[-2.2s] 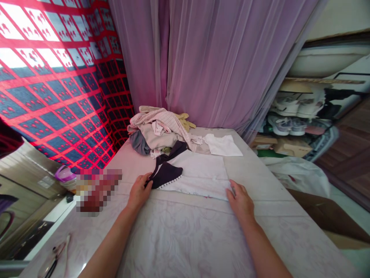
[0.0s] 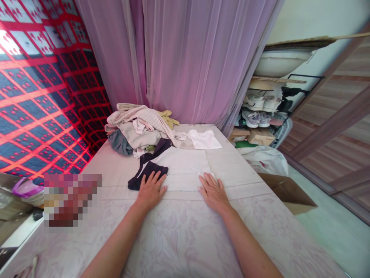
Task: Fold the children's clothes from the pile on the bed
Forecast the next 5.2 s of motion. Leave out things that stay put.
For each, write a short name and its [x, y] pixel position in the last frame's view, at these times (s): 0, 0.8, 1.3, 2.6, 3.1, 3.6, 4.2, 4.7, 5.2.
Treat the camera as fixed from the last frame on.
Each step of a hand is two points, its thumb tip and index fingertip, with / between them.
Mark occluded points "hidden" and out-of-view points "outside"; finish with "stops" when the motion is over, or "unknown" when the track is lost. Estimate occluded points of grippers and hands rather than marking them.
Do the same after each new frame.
left hand: [165, 186]/[166, 176] [160, 183]/[158, 175] [156, 183]/[155, 176] [91, 194]/[78, 192] [71, 187]/[86, 185] [71, 186]/[82, 188] [87, 193]/[78, 188] [88, 194]/[84, 188] [92, 197]/[95, 197]
right hand: [201, 188]/[200, 177] [206, 185]/[206, 178] stops

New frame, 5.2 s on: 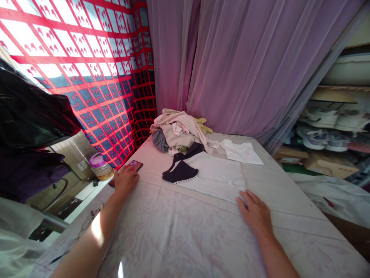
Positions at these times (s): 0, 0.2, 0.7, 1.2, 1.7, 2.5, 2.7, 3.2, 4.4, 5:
white child's shirt with dark sleeves: [203, 174] [203, 174] [203, 174] [203, 174] [204, 173] [205, 173] [206, 175] [207, 186] [205, 187] [204, 186]
left hand: [137, 176]/[138, 177] [137, 173]/[138, 176] [169, 178]/[169, 181] [163, 174]/[164, 170] [166, 177]/[162, 173] [165, 178]/[168, 178] [161, 180]/[166, 180] [167, 190]/[163, 193] [190, 188]/[189, 175] [190, 188]/[188, 175]
right hand: [240, 198]/[241, 193] [240, 198]/[241, 193] [240, 198]/[241, 193] [240, 198]/[241, 193] [242, 206]/[240, 198] [249, 201]/[244, 201] [253, 205]/[248, 206] [255, 219]/[253, 222] [224, 198]/[224, 188] [224, 197]/[224, 187]

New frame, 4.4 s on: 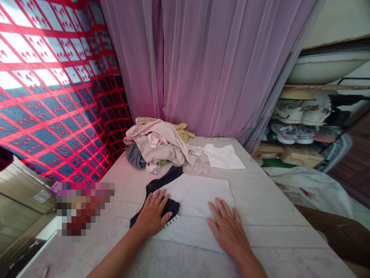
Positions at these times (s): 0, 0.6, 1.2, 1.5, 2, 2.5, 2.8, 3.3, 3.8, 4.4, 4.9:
left hand: [170, 212]/[170, 195] [171, 213]/[169, 195] [161, 176]/[160, 177] [160, 177]/[159, 178] [158, 176]/[158, 173] [165, 168]/[163, 166] [164, 163]/[166, 162] [165, 166]/[168, 161] [178, 188]/[178, 176] unknown

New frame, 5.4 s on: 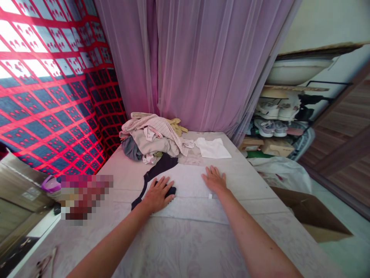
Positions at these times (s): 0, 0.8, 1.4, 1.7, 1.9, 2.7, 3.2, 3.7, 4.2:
left hand: [174, 196]/[174, 182] [175, 196]/[174, 182] [174, 195]/[174, 182] [174, 195]/[174, 182] [174, 195]/[174, 182] [160, 160]/[160, 158] [166, 157]/[163, 158] [157, 175]/[158, 174] [157, 178]/[160, 177]

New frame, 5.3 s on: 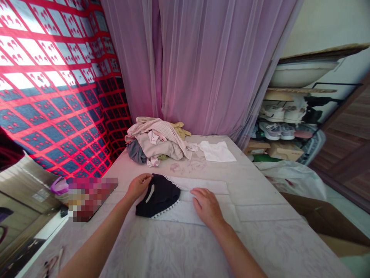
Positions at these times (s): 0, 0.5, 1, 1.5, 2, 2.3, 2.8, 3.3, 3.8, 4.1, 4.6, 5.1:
left hand: [152, 179]/[154, 178] [151, 178]/[155, 174] [151, 175]/[155, 174] [152, 174]/[156, 171] [171, 194]/[172, 181] [176, 192]/[177, 183] [180, 199]/[181, 186] [177, 195]/[180, 188] [178, 194]/[178, 189] [184, 188]/[180, 179] [181, 186]/[179, 178] [181, 187]/[180, 179]
right hand: [195, 199]/[189, 193] [163, 198]/[162, 198] [160, 204]/[158, 201] [159, 209]/[155, 202] [182, 199]/[179, 192] [200, 189]/[196, 186] [228, 180]/[225, 183] [227, 180]/[226, 181] [228, 177]/[225, 174] [198, 186]/[198, 177] [210, 185]/[211, 177] [205, 192]/[206, 183]

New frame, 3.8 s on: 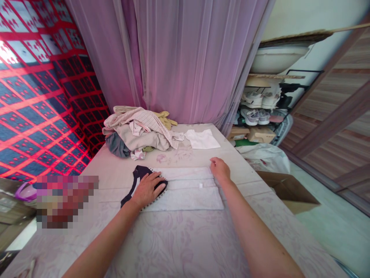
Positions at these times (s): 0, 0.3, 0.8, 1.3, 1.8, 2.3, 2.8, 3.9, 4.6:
left hand: [165, 184]/[165, 179] [170, 178]/[167, 170] [167, 176]/[165, 168] [167, 177]/[166, 169] [157, 171]/[159, 165] [159, 184]/[159, 174] [144, 174]/[143, 169] [139, 178]/[134, 179] [132, 200]/[123, 206]
right hand: [212, 163]/[209, 160] [184, 174]/[184, 165] [195, 172]/[196, 165] [191, 179]/[192, 170] [192, 182]/[193, 172] [192, 182]/[193, 172] unknown

